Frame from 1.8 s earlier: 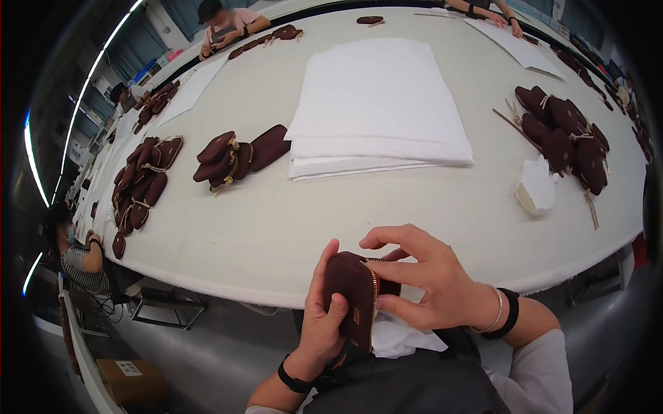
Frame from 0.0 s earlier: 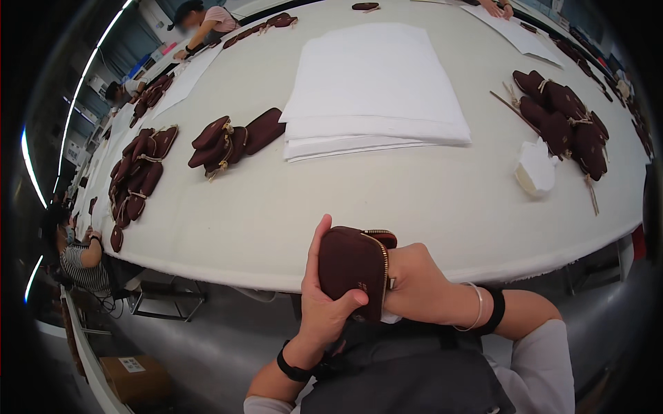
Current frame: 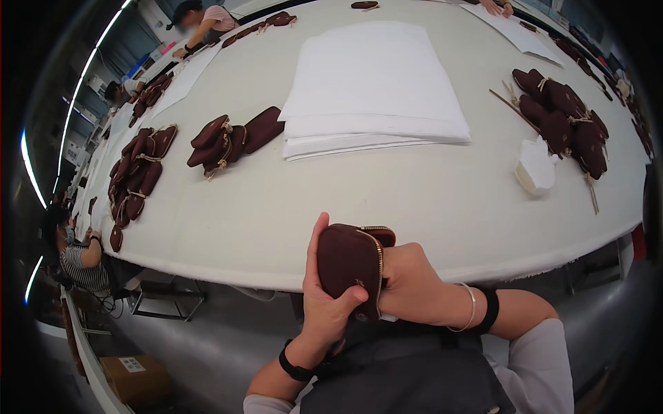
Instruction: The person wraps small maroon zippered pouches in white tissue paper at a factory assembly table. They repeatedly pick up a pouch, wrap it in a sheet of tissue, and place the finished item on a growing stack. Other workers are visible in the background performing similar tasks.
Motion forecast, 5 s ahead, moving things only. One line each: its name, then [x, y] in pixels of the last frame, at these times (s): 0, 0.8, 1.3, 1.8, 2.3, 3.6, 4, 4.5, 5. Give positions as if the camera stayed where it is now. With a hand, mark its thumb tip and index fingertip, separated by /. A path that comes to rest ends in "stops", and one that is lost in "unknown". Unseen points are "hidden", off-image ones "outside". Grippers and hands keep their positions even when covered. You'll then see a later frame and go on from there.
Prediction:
maroon zippered pouch: [352, 267] [337, 228] [341, 233] [334, 237] [348, 239] [364, 261] [367, 269] [365, 261] [362, 240]
crumpled white tissue paper: [387, 315] [364, 269] hidden hidden hidden hidden hidden hidden hidden
left hand: [368, 290]/[318, 216] [309, 226]/[338, 215] [299, 234]/[341, 216] [308, 230]/[305, 198] [278, 274]/[311, 201] [388, 296]/[345, 226] [378, 288]/[351, 235] [378, 287]/[344, 222] [367, 267]/[333, 213]
right hand: [357, 282]/[354, 276] [378, 277]/[364, 243] [352, 261]/[348, 253] [349, 296]/[341, 276] [352, 268]/[344, 262] [399, 236]/[372, 230] [399, 259]/[376, 248] [402, 229]/[370, 229] [396, 220]/[370, 218]

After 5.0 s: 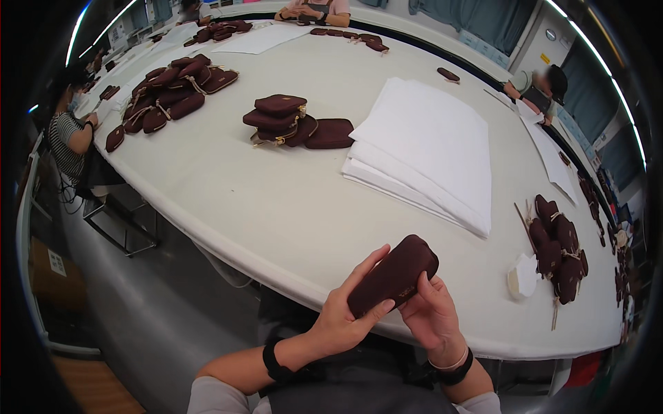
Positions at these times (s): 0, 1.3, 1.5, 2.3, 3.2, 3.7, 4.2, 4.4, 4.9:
maroon zippered pouch: [394, 277] [367, 269] [368, 269] [368, 271] [368, 269] [368, 267] [370, 262] [367, 272] [387, 309]
white tissue paper sheet: [430, 139] [430, 139] [430, 139] [430, 139] [430, 129] [428, 126] [423, 126] [410, 145] [425, 194]
left hand: [393, 302]/[381, 244] [360, 279]/[365, 244] stops
right hand: [427, 273]/[403, 262] [428, 176]/[421, 168] [439, 176]/[429, 172] [431, 185]/[422, 162] [435, 170]/[438, 170] [435, 169]/[437, 169] [448, 152]/[450, 145] [432, 214]/[436, 179] [454, 253]/[448, 240]

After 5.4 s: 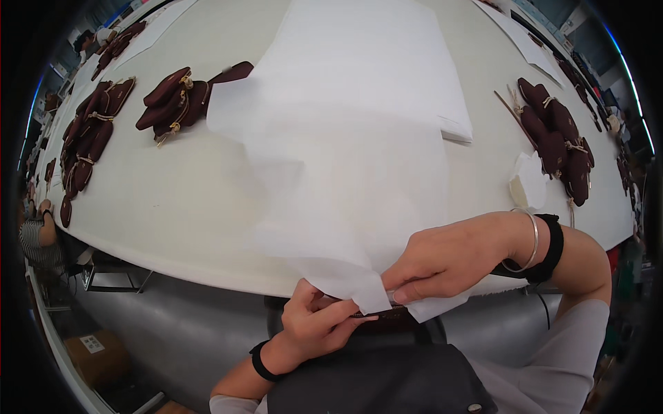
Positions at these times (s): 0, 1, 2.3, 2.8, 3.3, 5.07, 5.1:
maroon zippered pouch: [373, 316] [368, 345] [380, 358] [379, 361] [380, 370] [383, 296] [383, 298]
white tissue paper sheet: [342, 191] [357, 218] [319, 280] [320, 284] [321, 271] [376, 177] [371, 178]
left hand: [369, 308]/[366, 293] [356, 340]/[357, 329] [350, 379]/[344, 363] [357, 380]/[357, 368] [353, 366]/[362, 357] [355, 250]/[353, 256] [355, 251]/[353, 257]
right hand: [398, 300]/[406, 299] [396, 363]/[376, 334] [411, 329]/[403, 321] [378, 345]/[379, 336] [396, 378]/[392, 370] [403, 290]/[421, 301] [405, 292]/[421, 302]

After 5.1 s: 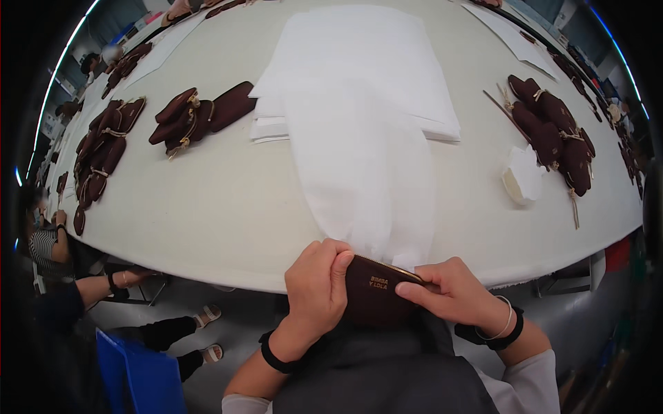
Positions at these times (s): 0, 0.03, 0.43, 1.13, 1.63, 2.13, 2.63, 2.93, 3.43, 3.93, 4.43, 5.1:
maroon zippered pouch: [378, 293] [378, 295] [381, 293] [389, 286] [386, 280] [382, 293] [389, 319] [377, 336] [382, 360] [387, 357] [366, 346] [383, 352]
white tissue paper sheet: [360, 176] [357, 176] [350, 175] [342, 157] [362, 158] [343, 169] [315, 204] [332, 230] [375, 237] [388, 255] [347, 263] [332, 268]
left hand: [348, 248]/[347, 255] [348, 249]/[348, 256] [361, 261]/[356, 257] [363, 256]/[355, 257] [359, 254]/[351, 248] [357, 267]/[349, 265] [370, 316]/[366, 283] [355, 339]/[347, 326] [347, 369]/[344, 347] [368, 342]/[369, 318] [347, 352]/[355, 329] [354, 354]/[358, 333]
right hand: [397, 287]/[418, 299] [399, 289]/[418, 300] [409, 280]/[412, 254] [413, 268]/[416, 250] [406, 267]/[416, 256] [401, 271]/[410, 264] [408, 293]/[395, 273] [408, 320]/[396, 304] [416, 357]/[407, 346] [403, 340]/[401, 298] [417, 349]/[409, 330] [403, 331]/[394, 312]

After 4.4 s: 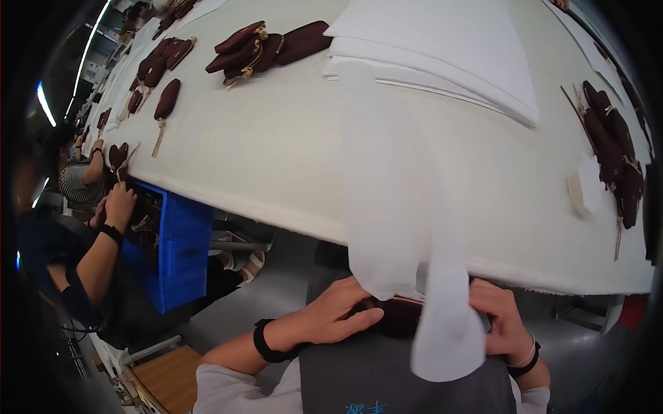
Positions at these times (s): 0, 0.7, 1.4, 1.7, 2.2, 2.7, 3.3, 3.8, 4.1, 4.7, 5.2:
maroon zippered pouch: [402, 316] [418, 326] [418, 327] [419, 328] [452, 312] [444, 227] [444, 249] [454, 260] [444, 262] [442, 271] [434, 274]
white tissue paper sheet: [404, 223] [389, 225] [426, 245] [430, 256] [410, 265] [472, 170] [467, 201] [460, 233] [467, 220] [473, 246] [464, 245]
left hand: [381, 318]/[395, 295] [389, 321]/[398, 300] [391, 313]/[398, 298] [410, 326]/[411, 290] [388, 293]/[401, 279] [460, 244]/[460, 149] [453, 255]/[480, 172] [455, 271]/[473, 206] [456, 274]/[477, 196] [465, 251]/[465, 233] [463, 272]/[463, 245]
right hand: [451, 331]/[449, 309] [443, 308]/[441, 286] [455, 314]/[441, 295] [445, 309]/[438, 291] [438, 321]/[447, 279] [458, 212]/[471, 180] [471, 217]/[475, 207] [490, 237]/[486, 202] [477, 242]/[488, 202] [470, 280]/[481, 244] [456, 289]/[465, 261]

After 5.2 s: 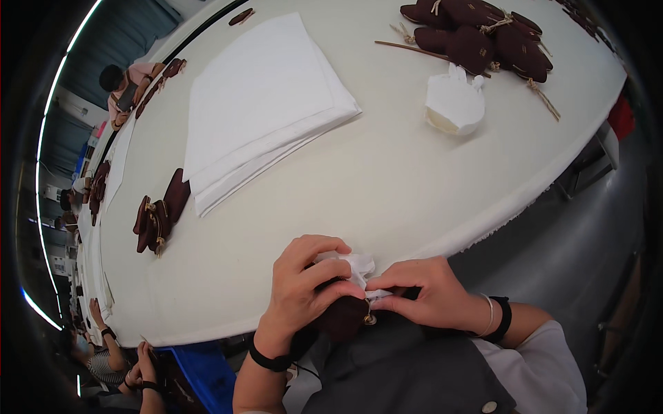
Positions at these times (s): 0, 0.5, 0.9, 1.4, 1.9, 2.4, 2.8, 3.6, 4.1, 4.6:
white tissue paper sheet: [354, 271] [363, 281] [362, 284] [358, 285] [353, 278] [358, 265] hidden hidden hidden hidden
left hand: [365, 293]/[351, 273] [368, 297]/[357, 287] [373, 319]/[351, 285] [367, 327]/[345, 274] [376, 304]/[338, 280] [360, 281]/[345, 254] [361, 281]/[349, 271] [362, 275]/[352, 275] [359, 294]/[347, 291] [359, 278]/[344, 282]
right hand: [379, 306]/[366, 281] [376, 313]/[365, 302] [377, 304]/[365, 264] [383, 311]/[376, 302] [368, 313]/[368, 302] [368, 288]/[373, 284] [371, 287]/[373, 273] [390, 302]/[370, 273] [373, 303]/[364, 295] [373, 333]/[376, 303]

